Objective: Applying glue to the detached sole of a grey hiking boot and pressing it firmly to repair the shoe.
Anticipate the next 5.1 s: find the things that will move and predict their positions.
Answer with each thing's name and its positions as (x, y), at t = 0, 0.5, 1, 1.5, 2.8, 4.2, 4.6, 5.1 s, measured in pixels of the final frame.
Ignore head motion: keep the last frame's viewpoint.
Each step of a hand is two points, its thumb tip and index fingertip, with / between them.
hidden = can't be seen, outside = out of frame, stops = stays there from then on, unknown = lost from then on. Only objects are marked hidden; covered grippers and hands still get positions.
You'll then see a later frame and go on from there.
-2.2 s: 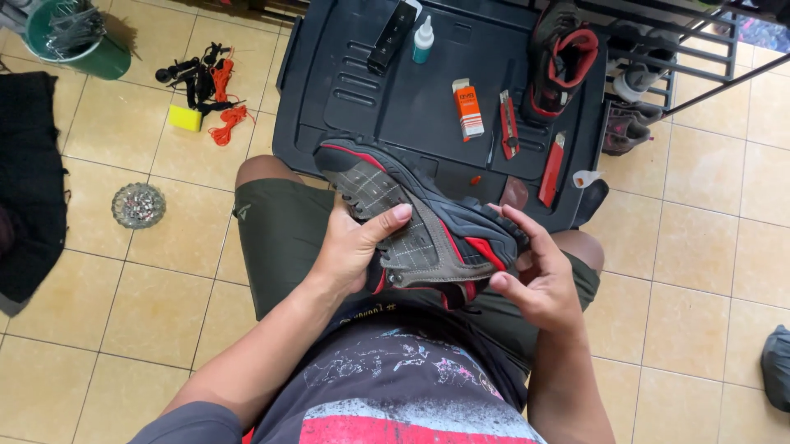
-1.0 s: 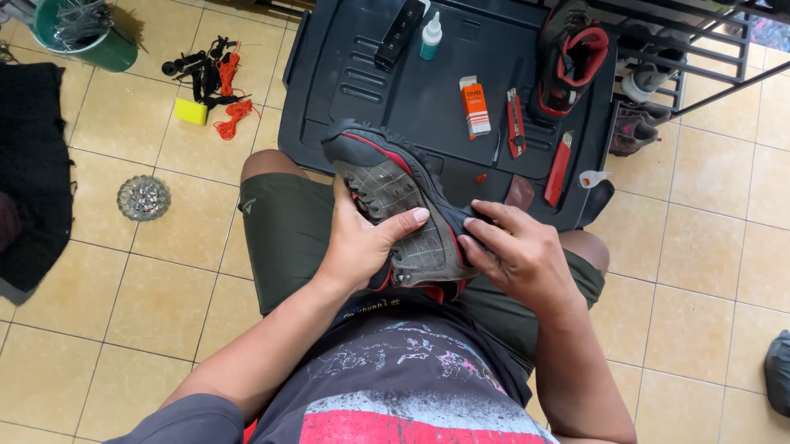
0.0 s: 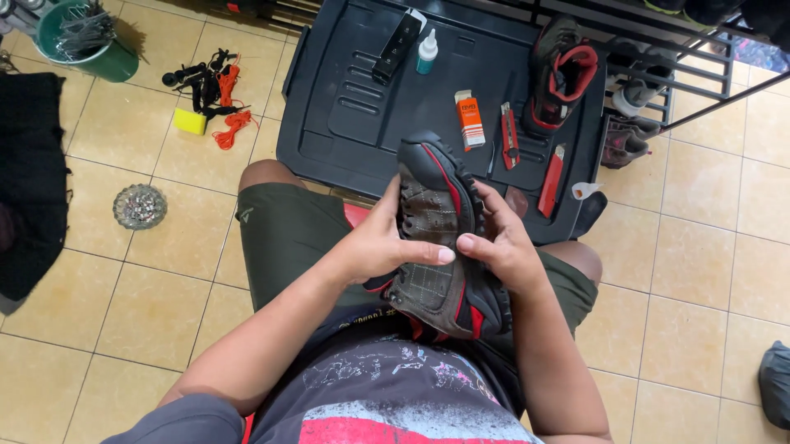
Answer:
grey hiking boot with red trim: (442, 241) (442, 248) (469, 259) (474, 266) (453, 255) (486, 276) (486, 271) (472, 272)
translucent white glue bottle: (585, 190) (585, 190) (585, 190) (585, 190) (585, 190) (585, 190) (585, 192) (613, 195)
left hand: (454, 260)/(434, 172) (473, 212)/(433, 131) (497, 246)/(476, 141) (506, 256)/(488, 144) (477, 242)/(439, 141) (532, 215)/(523, 211) (525, 221)/(519, 212) (506, 207)/(491, 201)
right hand: (464, 238)/(466, 179) (479, 247)/(477, 191) (531, 214)/(507, 156) (538, 239)/(511, 165) (499, 201)/(480, 207) (642, 216)/(640, 218) (565, 199)/(596, 184) (593, 199)/(614, 201)

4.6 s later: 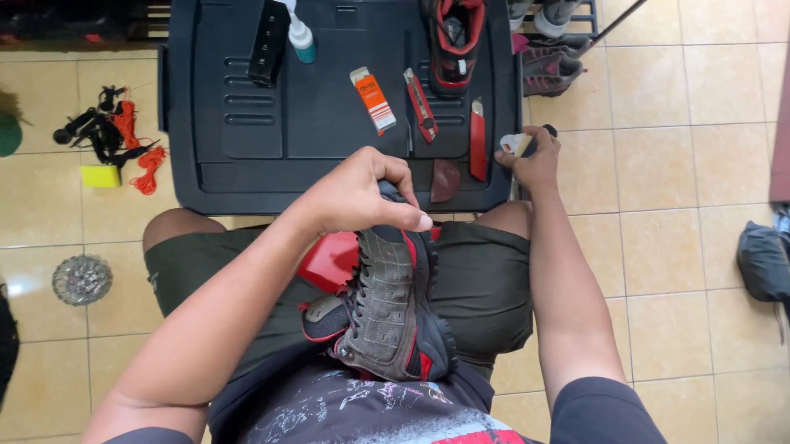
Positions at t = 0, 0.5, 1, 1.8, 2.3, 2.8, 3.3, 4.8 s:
grey hiking boot with red trim: (393, 294) (372, 304) (379, 323) (356, 329) (358, 333) (359, 332) (358, 329) (358, 348)
translucent white glue bottle: (515, 144) (513, 164) (472, 294) (360, 313) (326, 351) (338, 366) (338, 396) outside
left hand: (420, 227)/(416, 216) (391, 222)/(374, 218) (435, 247)/(414, 238) (392, 248)/(371, 245) (393, 250)/(372, 247) (387, 247)/(369, 243) (381, 229)/(359, 245) (392, 261)/(374, 257)
right hand: (498, 157)/(525, 131) (503, 168)/(523, 166) (490, 299)/(500, 263) (434, 297)/(441, 269) (429, 309)/(440, 285) (440, 319)/(450, 299) (460, 319)/(473, 295) (460, 349)/(481, 322)

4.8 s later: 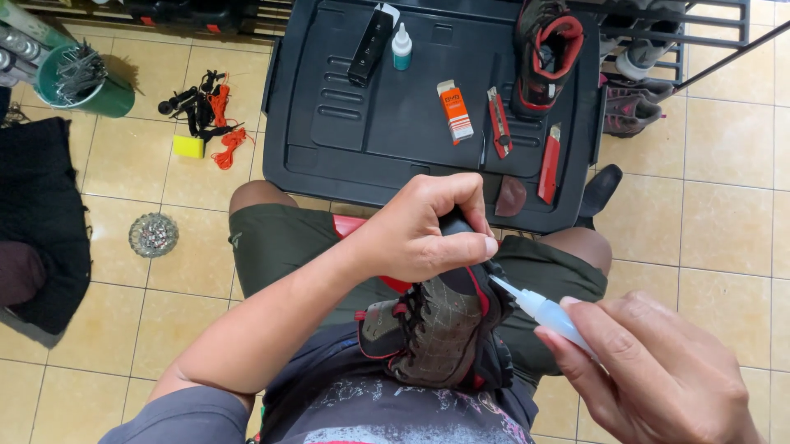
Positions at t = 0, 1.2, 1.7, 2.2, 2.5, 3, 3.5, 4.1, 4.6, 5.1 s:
grey hiking boot with red trim: (447, 318) (451, 292) (458, 272) (460, 273) (454, 278) (447, 294) (436, 301) stops
translucent white glue bottle: (552, 317) (634, 171) (594, 163) (591, 160) (584, 169) stops
left hand: (492, 245)/(475, 238) (477, 215)/(484, 224) (456, 251)/(479, 218) (459, 246)/(478, 217) (458, 249)/(476, 217) (465, 261)/(488, 230) (457, 270)/(480, 239) (460, 274)/(486, 244) stops
right hand: (551, 335)/(577, 312) (605, 186)/(627, 177) (570, 172)/(590, 174) (566, 173)/(586, 168) (585, 195)/(616, 179) (455, 281)/(496, 232) (455, 272)/(487, 242) (457, 274)/(488, 244) stops

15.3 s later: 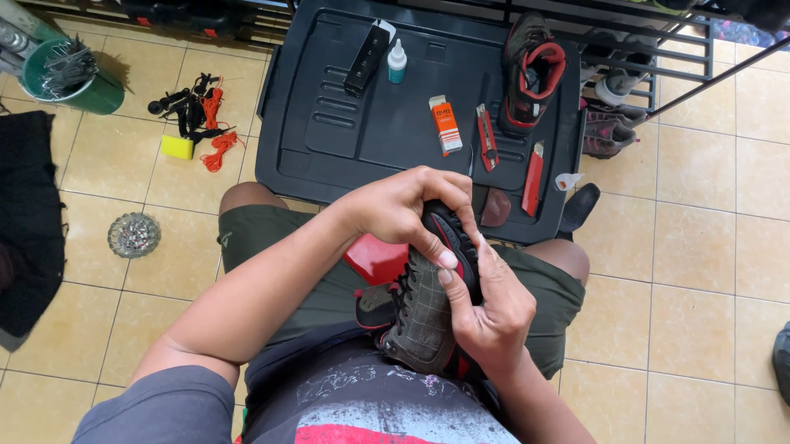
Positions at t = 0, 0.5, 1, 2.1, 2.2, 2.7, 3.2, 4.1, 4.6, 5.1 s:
grey hiking boot with red trim: (428, 296) (428, 297) (428, 296) (439, 272) (445, 259) (446, 264) (422, 280) (397, 302) (400, 303) (405, 308)
left hand: (452, 270)/(477, 242) (451, 269)/(476, 241) (451, 269)/(476, 241) (442, 197)/(452, 117) (431, 198)/(432, 135) (448, 246)/(425, 221) (402, 237)/(382, 160) (418, 222)/(422, 177) (388, 216)/(401, 184) (397, 230)/(414, 195)
right hand: (448, 269)/(477, 238) (447, 269)/(477, 237) (447, 269)/(477, 240) (465, 242)/(484, 210) (482, 229)/(497, 202) (498, 199)/(476, 186) (481, 211)/(455, 199) (439, 229)/(447, 205) (422, 249)/(434, 196) (416, 263)/(450, 187)

